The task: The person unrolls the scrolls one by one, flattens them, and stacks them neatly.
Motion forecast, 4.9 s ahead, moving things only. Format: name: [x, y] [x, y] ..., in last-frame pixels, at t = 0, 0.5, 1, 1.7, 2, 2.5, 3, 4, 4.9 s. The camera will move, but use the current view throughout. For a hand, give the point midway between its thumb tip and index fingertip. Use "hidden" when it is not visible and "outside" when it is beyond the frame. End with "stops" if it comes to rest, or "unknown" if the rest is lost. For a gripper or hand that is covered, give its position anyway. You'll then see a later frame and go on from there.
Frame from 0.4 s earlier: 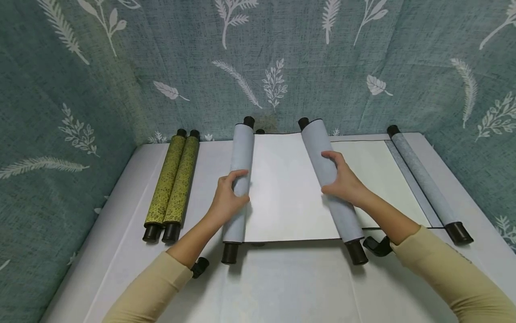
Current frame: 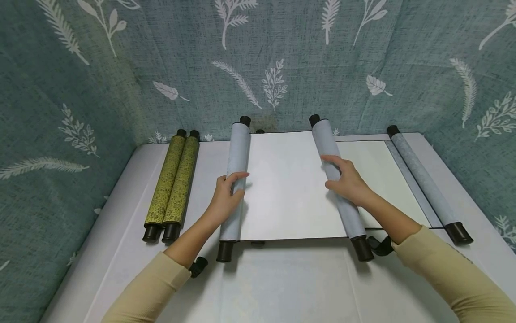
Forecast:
left hand: [239, 181] [234, 183] [233, 183] [224, 183] [227, 190] [220, 185] [215, 184] [202, 182] [195, 179]
right hand: [318, 170] [322, 170] [331, 167] [341, 165] [342, 166] [350, 164] [353, 165] [363, 161] [381, 154]

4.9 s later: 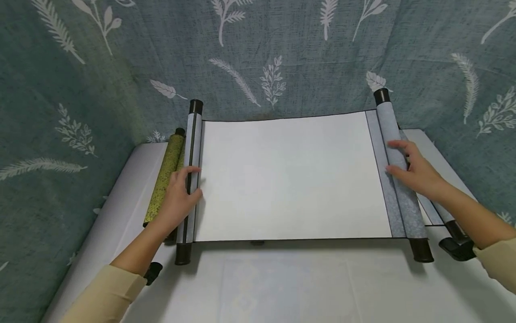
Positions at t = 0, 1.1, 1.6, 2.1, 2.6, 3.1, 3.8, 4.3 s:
light blue scroll with black ends: [293, 177] [328, 175] [324, 178] stops
left hand: [193, 179] [226, 169] [230, 171] [228, 170] [219, 159] [198, 153] [167, 163] [164, 181]
right hand: [381, 152] [402, 152] [393, 159] [388, 156] [359, 151] [327, 144] [275, 143] [233, 150]

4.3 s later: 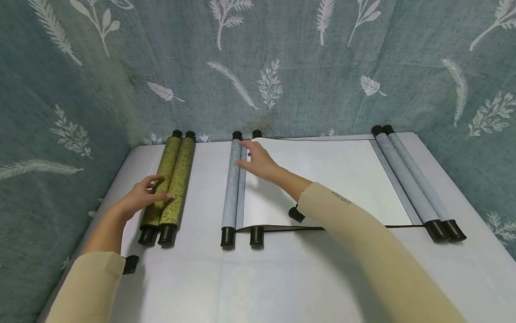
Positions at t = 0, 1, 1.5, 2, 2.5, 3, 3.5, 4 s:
yellow-green patterned scroll: [170, 183] [185, 183] [192, 181] [191, 171] [213, 163] [249, 165] [277, 175] [286, 180]
left hand: [161, 183] [183, 188] [185, 185] [186, 179] [209, 178] [238, 175] [248, 179] [258, 181]
right hand: [231, 152] [186, 184] [186, 179] [184, 170] [200, 164] [244, 160] [283, 169] [290, 170]

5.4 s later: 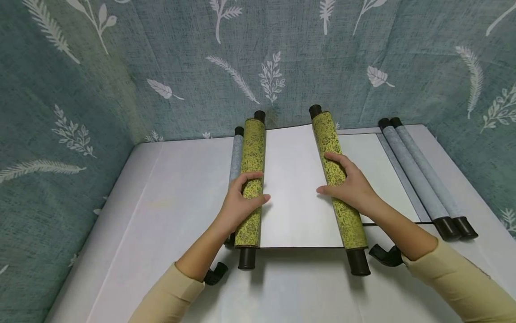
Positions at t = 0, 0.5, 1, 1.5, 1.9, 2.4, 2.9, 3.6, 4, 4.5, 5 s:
left hand: [258, 184] [252, 184] [253, 185] [236, 182] [242, 188] [232, 185] [235, 188] [231, 188] [223, 187] [226, 189] [217, 186]
right hand: [315, 169] [322, 172] [324, 169] [338, 166] [336, 171] [350, 167] [351, 171] [359, 170] [361, 168] [368, 164] [371, 164]

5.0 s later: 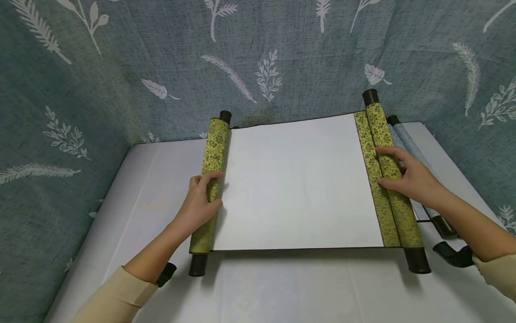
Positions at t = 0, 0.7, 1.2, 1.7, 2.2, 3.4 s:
yellow-green patterned scroll: [300, 183] [300, 183] [298, 181] [298, 180] [299, 180] [304, 171]
left hand: [214, 187] [213, 187] [204, 183] [204, 183] [197, 178] [199, 170]
right hand: [370, 163] [372, 162] [376, 160] [381, 161] [388, 160] [395, 150]

